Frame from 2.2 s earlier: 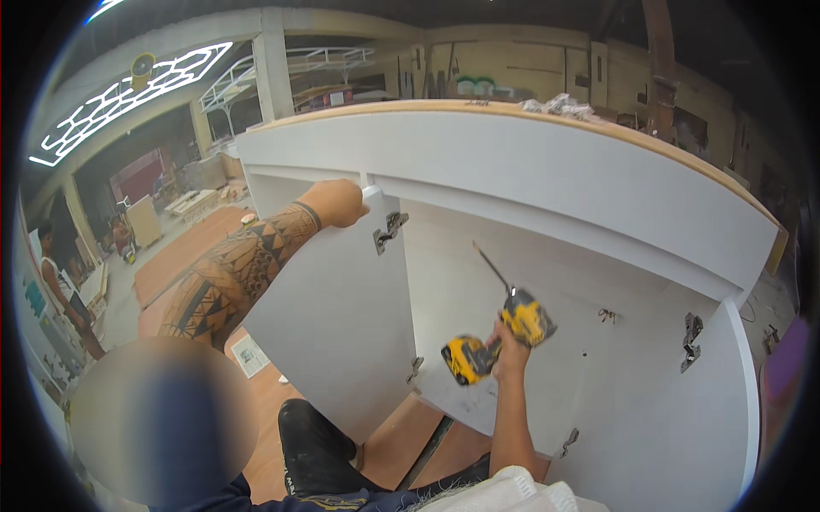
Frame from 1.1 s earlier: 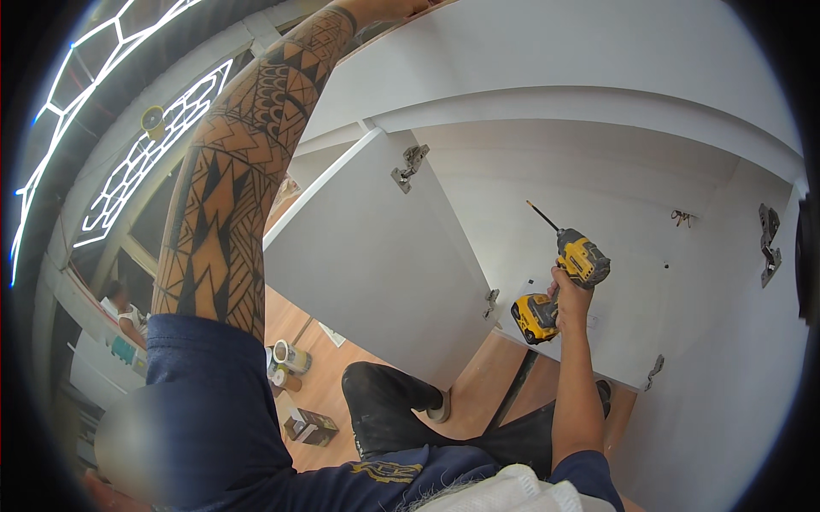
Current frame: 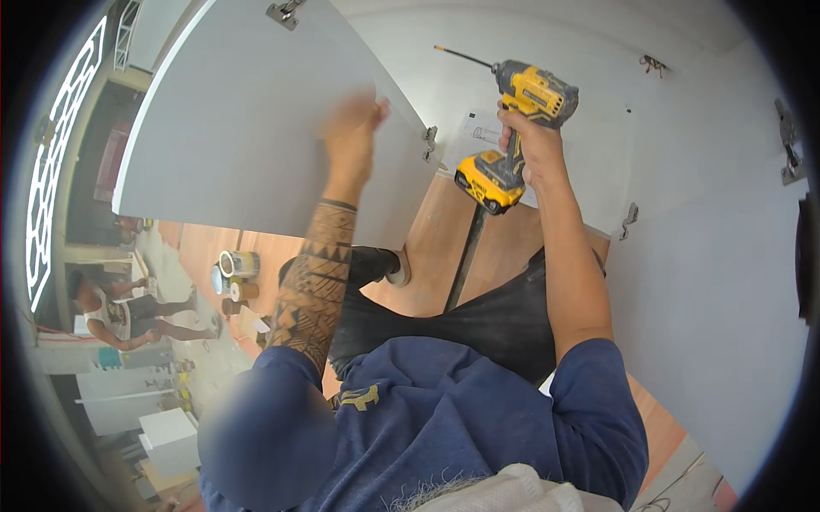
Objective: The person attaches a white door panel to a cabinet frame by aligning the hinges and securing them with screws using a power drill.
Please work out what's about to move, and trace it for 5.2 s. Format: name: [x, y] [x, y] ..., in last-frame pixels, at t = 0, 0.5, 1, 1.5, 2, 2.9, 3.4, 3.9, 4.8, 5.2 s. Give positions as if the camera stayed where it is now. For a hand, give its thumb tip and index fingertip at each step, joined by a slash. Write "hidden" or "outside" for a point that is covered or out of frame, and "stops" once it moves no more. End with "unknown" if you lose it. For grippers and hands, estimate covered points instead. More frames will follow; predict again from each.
yellow and black cordless drill: [519, 128] [513, 128] [519, 131] [516, 131] [526, 130] [530, 158] [522, 157] stops
white cabinet door panel: [263, 134] [263, 134] [263, 134] [263, 134] [263, 134] [273, 88] [283, 94] [284, 94] [275, 102] [272, 104]
small screw: hidden [420, 80] [425, 82] [417, 88] [429, 58] [489, 88] [474, 91] [466, 97] [460, 105] [459, 104]
left hand: [371, 99]/[371, 90] [413, 75]/[418, 74] [413, 75]/[420, 73] [405, 83]/[409, 79] [361, 225]/[356, 228] [362, 212]/[357, 207] [370, 212]/[362, 208] [367, 208]/[364, 211] [365, 212]/[361, 214] [368, 217]/[361, 211]
right hand: [502, 109]/[502, 102] [496, 115]/[493, 112] [502, 122]/[497, 118] [498, 120]/[492, 116] [513, 114]/[506, 111] [523, 138]/[521, 138] [516, 141]/[512, 139] [512, 144]/[509, 142] stops

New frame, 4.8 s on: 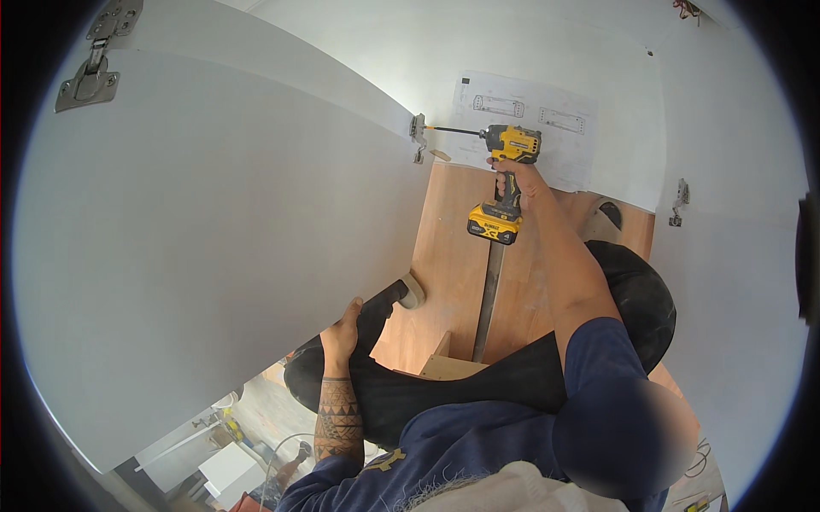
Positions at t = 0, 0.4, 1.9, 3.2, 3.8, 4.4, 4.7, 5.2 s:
yellow and black cordless drill: [507, 174] [508, 173] [509, 172] [505, 169] [514, 159] [531, 168] [508, 180] [504, 178]
white cabinet door panel: [211, 237] [212, 236] [212, 245] [199, 244] [182, 243] [182, 243] [187, 233] [194, 234]
left hand: [355, 296]/[353, 296] [360, 299]/[352, 292] [364, 300]/[355, 292] [364, 302]/[355, 292] [372, 310]/[370, 312] [332, 350]/[332, 327] [302, 351]/[279, 336] [294, 348]/[285, 340]
right hand: [494, 161]/[490, 158] [494, 159]/[489, 157] [494, 159]/[490, 156] [489, 157]/[488, 156] [492, 143]/[497, 139] [506, 150]/[512, 148] [489, 163]/[494, 162] [486, 161]/[489, 161]

